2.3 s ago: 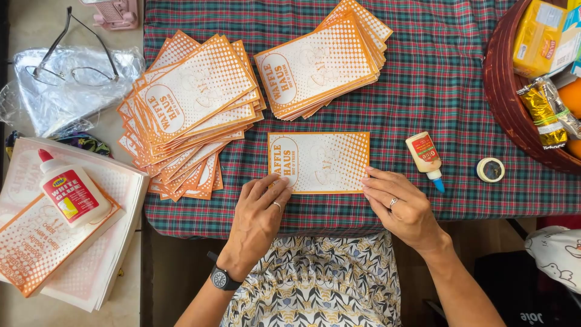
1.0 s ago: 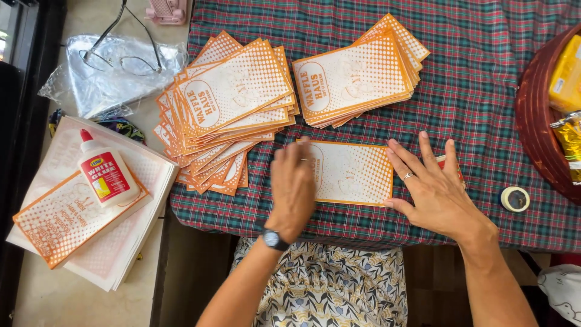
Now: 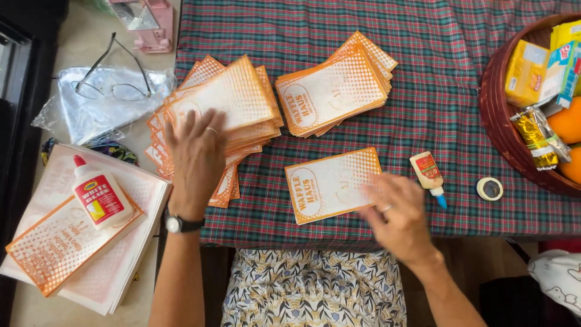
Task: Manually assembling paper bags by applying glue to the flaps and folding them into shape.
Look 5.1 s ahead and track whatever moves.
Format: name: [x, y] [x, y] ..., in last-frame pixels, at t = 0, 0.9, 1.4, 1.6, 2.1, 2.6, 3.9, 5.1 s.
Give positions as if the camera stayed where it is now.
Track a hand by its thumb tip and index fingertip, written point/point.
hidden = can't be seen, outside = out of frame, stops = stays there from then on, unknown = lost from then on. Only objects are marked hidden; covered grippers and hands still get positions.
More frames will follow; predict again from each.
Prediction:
small glue bottle with blue nozzle: [428, 175] [447, 178] [432, 181] [410, 176] [412, 176] [415, 185] [445, 175] [445, 175]
orange and white printed paper bag: [222, 100] [219, 112] stops
left hand: [226, 132]/[223, 114] [342, 215]/[336, 209] [330, 184]/[317, 196] [319, 189]/[334, 164] [356, 198]/[354, 161] [353, 198]/[357, 172] [379, 207]/[369, 165] [380, 205]/[362, 178]
right hand: [357, 206]/[360, 189] [453, 181]/[461, 167] [434, 184]/[445, 174] [412, 176]/[421, 167] [410, 177]/[420, 167] [413, 185]/[421, 176] [393, 206]/[393, 196] [388, 206]/[396, 196]

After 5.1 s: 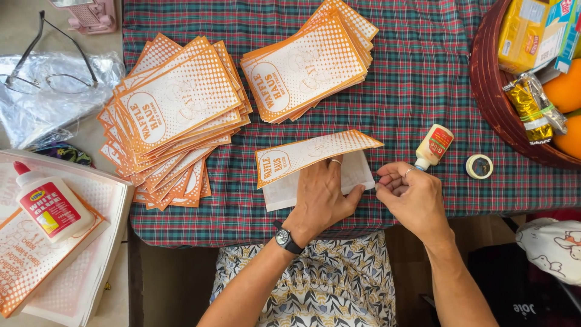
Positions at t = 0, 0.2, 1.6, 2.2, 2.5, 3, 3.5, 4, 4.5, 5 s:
left hand: [363, 187]/[343, 158] [358, 185]/[340, 159] [360, 181]/[339, 157] [361, 179]/[341, 154] [357, 179]/[339, 153] [358, 175]/[341, 156] [363, 179]/[342, 142] [366, 180]/[343, 137] [360, 183]/[341, 149] [362, 180]/[342, 156]
right hand: [372, 186]/[380, 176] [365, 187]/[377, 172] [376, 185]/[378, 174] [369, 187]/[371, 187] [368, 187]/[365, 185] [371, 190]/[365, 187] [377, 181]/[377, 181] [375, 182]/[378, 181] [372, 178]/[377, 184] [375, 184]/[379, 186]

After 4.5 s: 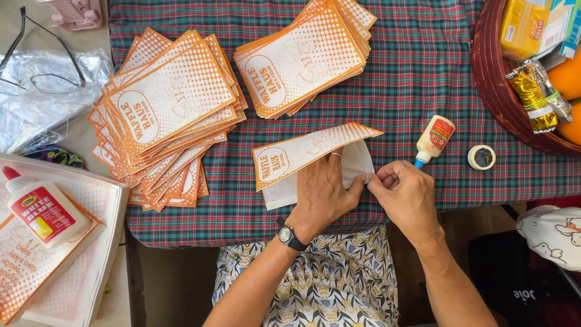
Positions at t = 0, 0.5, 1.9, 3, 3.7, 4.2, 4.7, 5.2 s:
left hand: [361, 180]/[340, 145] [363, 177]/[341, 153] [360, 180]/[346, 134] [359, 167]/[346, 132] [357, 167]/[345, 131] [361, 166]/[346, 127] [361, 169]/[353, 136] [361, 174]/[352, 138]
right hand: [372, 174]/[378, 180] [376, 180]/[380, 182] [377, 181]/[376, 182] [377, 185]/[373, 182] [372, 180]/[368, 174] [378, 197]/[367, 192] [388, 194]/[379, 173] [429, 144]/[457, 121]

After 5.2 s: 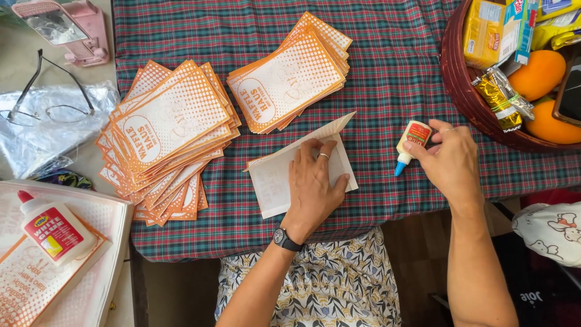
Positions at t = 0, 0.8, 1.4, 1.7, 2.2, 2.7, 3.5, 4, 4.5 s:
small glue bottle with blue nozzle: [412, 144] [374, 143] [386, 171] [396, 175] [377, 197] [354, 201] [396, 170] [396, 163] [396, 163]
orange and white printed paper bag: [302, 170] [298, 163] [298, 164] [300, 162] [298, 156] [301, 159] [300, 179] stops
left hand: [346, 175]/[334, 143] [341, 182]/[324, 139] [335, 184]/[324, 136] [336, 185]/[325, 135] [347, 178]/[327, 134] [324, 172]/[326, 159] [334, 214]/[340, 210] [288, 225]/[284, 210] [279, 223]/[282, 213]
right hand: [406, 145]/[430, 122] [370, 146]/[378, 134] [386, 172]/[393, 160] [402, 177]/[412, 163] [372, 199]/[386, 191] [354, 205]/[365, 195] [408, 160]/[422, 143] [366, 183]/[365, 179] [360, 192]/[352, 189]

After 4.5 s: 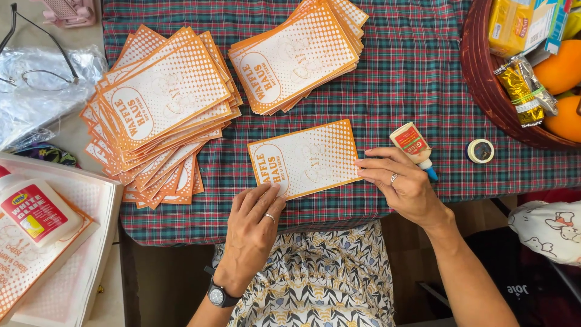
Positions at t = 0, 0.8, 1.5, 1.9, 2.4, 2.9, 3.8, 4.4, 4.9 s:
small glue bottle with blue nozzle: [413, 148] [413, 148] [413, 148] [413, 148] [413, 148] [413, 148] [413, 148] [413, 148] [428, 147]
orange and white printed paper bag: [305, 161] [304, 161] [304, 160] [304, 160] [305, 162] [303, 161] [307, 164] [162, 82] [167, 84]
orange and white printed paper bag: [292, 57] [292, 57] [292, 57] [292, 57] [292, 57] [292, 57] [290, 53] [294, 156] [294, 157]
left hand: [280, 205]/[284, 195] [279, 204]/[279, 191] [277, 202]/[278, 190] [289, 210]/[282, 197] [262, 185]/[254, 185] [309, 158]/[274, 128] [340, 226]/[328, 155] [192, 126]/[177, 82] [307, 186]/[309, 174]
right hand: [366, 177]/[359, 173] [360, 180]/[357, 175] [360, 179]/[358, 176] [356, 156]/[345, 142] [347, 172]/[340, 130] [347, 173]/[339, 129] [337, 89]/[308, 58] [346, 167]/[343, 145] [423, 136]/[428, 131]

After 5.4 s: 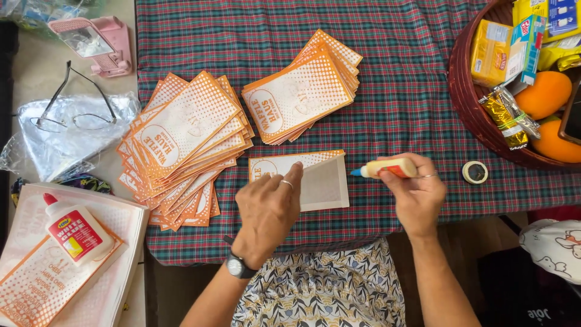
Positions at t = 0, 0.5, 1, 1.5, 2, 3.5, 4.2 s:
small glue bottle with blue nozzle: [387, 169] [370, 158] [377, 183] [393, 201] [397, 210] [286, 209] [396, 180]
left hand: [294, 176]/[299, 170] [321, 188]/[324, 175] [331, 192]/[330, 180] [337, 195]/[330, 174] [342, 191]/[331, 173] [308, 169]/[309, 170] [267, 220]/[277, 208]
right hand: [382, 170]/[395, 156] [363, 156]/[374, 145] [372, 183]/[384, 174] [395, 204]/[408, 193] [394, 214]/[410, 204] [291, 214]/[300, 196] [352, 205]/[351, 200]

